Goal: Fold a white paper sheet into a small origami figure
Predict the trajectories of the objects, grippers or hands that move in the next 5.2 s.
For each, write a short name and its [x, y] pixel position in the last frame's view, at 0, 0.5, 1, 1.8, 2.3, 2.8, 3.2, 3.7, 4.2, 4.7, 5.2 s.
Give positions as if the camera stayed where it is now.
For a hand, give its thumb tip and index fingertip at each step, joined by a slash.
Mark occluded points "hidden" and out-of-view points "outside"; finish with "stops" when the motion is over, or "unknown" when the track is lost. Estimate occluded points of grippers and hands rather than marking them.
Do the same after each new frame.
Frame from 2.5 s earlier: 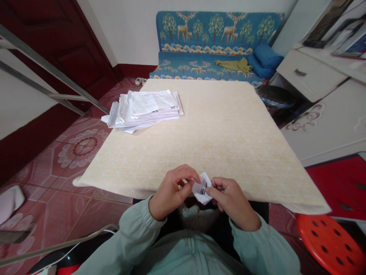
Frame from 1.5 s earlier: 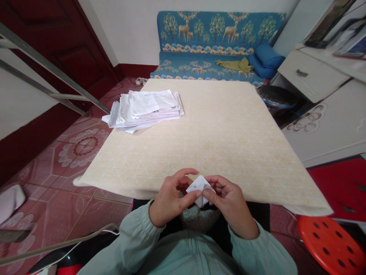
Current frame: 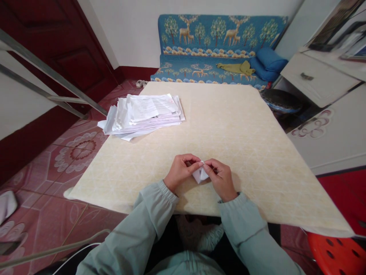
folded white paper boat: [200, 173] [199, 177] [203, 175] [202, 161] [203, 164] [202, 178] [210, 169] [203, 158] [202, 163] stops
left hand: [204, 164]/[202, 165] [204, 163]/[201, 167] [206, 163]/[199, 172] [205, 159]/[201, 169] [207, 168]/[204, 173] [207, 169]/[197, 178] [203, 160]/[206, 164] [202, 161]/[202, 160] [202, 162]/[203, 164] [203, 162]/[201, 153] [197, 158]/[199, 154]
right hand: [204, 165]/[202, 169] [203, 166]/[204, 175] [205, 162]/[208, 172] [205, 163]/[205, 171] [205, 167]/[206, 174] [206, 168]/[208, 178] [211, 160]/[211, 169] [217, 156]/[208, 163] [205, 163]/[206, 168] [211, 161]/[211, 159] [212, 162]/[211, 161]

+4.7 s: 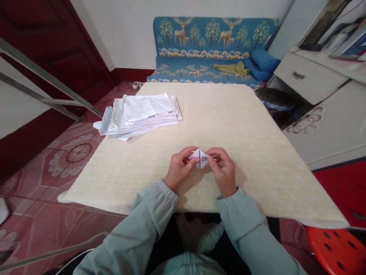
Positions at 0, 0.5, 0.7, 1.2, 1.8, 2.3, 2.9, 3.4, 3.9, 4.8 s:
left hand: [200, 159]/[199, 150] [194, 155]/[196, 151] [196, 158]/[198, 153] [196, 157]/[193, 156] [196, 158]/[195, 159] [190, 153]/[186, 153] [189, 152]/[186, 150] [192, 163]/[199, 156] [187, 160]/[194, 159] [195, 155]/[185, 138]
right hand: [209, 158]/[208, 156] [210, 158]/[208, 157] [210, 158]/[208, 157] [208, 160]/[208, 158] [209, 159]/[209, 160] [214, 156]/[215, 156] [216, 156]/[218, 155] [215, 159]/[217, 159] [211, 162]/[217, 149] [205, 166]/[198, 164]

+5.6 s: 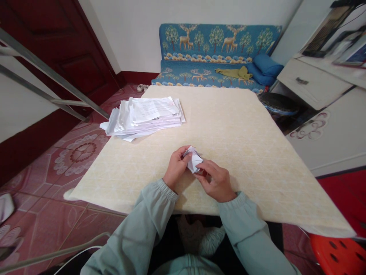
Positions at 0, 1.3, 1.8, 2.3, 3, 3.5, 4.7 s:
folded white paper boat: [194, 160] [201, 160] [203, 160] [203, 164] [204, 164] [206, 164] [205, 168]
left hand: [193, 154]/[195, 149] [192, 154]/[193, 150] [201, 169]/[201, 164] [201, 166]/[196, 167] [202, 167]/[196, 158] [204, 168]/[198, 162] [203, 166]/[201, 169]
right hand: [200, 174]/[197, 168] [215, 163]/[215, 162] [210, 167]/[208, 165] [209, 165]/[212, 166] [209, 165]/[220, 156] [206, 166]/[211, 165] [204, 167]/[205, 168]

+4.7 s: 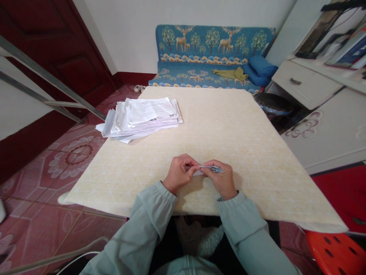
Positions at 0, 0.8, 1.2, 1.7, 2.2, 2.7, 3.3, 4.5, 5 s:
folded white paper boat: [202, 169] [203, 165] [202, 163] [201, 162] [200, 162] [195, 155] [189, 160] [192, 161] [196, 156]
left hand: [201, 167]/[198, 169] [196, 165]/[194, 163] [193, 159]/[190, 159] [201, 164]/[200, 164] [195, 159]/[193, 168] [189, 152]/[191, 152] [185, 154]/[186, 145] [190, 163]/[183, 138] [187, 154]/[179, 138]
right hand: [201, 168]/[203, 169] [210, 163]/[211, 163] [211, 162]/[210, 162] [199, 167]/[203, 163] [202, 165]/[204, 166] [197, 170]/[203, 159] [200, 173]/[194, 170] [201, 174]/[195, 173] [202, 169]/[201, 170]

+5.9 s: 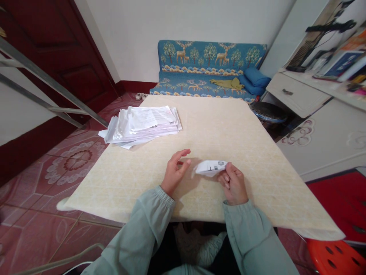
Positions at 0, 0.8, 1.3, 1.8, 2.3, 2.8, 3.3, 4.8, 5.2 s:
folded white paper boat: [210, 167] [203, 170] [204, 169] [202, 171] [221, 146] [238, 123] [236, 125] [239, 129] [238, 130]
left hand: [190, 161]/[191, 151] [195, 171]/[199, 174] [197, 181]/[206, 184] [194, 181]/[202, 184] [191, 172]/[202, 170] [191, 169]/[200, 169] [191, 169]/[200, 169] [193, 168]/[200, 169] [210, 156]/[218, 145]
right hand: [228, 163]/[225, 170] [210, 175]/[207, 177] [212, 182]/[204, 181] [206, 189]/[201, 183] [224, 161]/[220, 158] [244, 131]/[240, 130] [237, 133]/[239, 128] [245, 131]/[241, 131] [243, 136]/[238, 134]

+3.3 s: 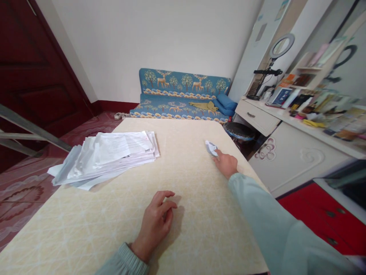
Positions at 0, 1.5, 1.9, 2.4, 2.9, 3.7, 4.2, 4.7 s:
folded white paper boat: [212, 149] [216, 152] [215, 153] [217, 155] stops
left hand: [167, 209]/[177, 209] [169, 207]/[177, 207] [188, 188]/[196, 174] [212, 165]/[216, 160] [212, 160]/[212, 161] [211, 158]/[212, 160] [209, 157]/[211, 160] [206, 160]/[213, 152]
right hand: [215, 158]/[216, 152] [221, 155]/[218, 154] [220, 159]/[216, 158] [219, 161]/[216, 159] [218, 159]/[218, 154] [218, 159]/[217, 156] [221, 160]/[216, 157] [226, 156]/[228, 151]

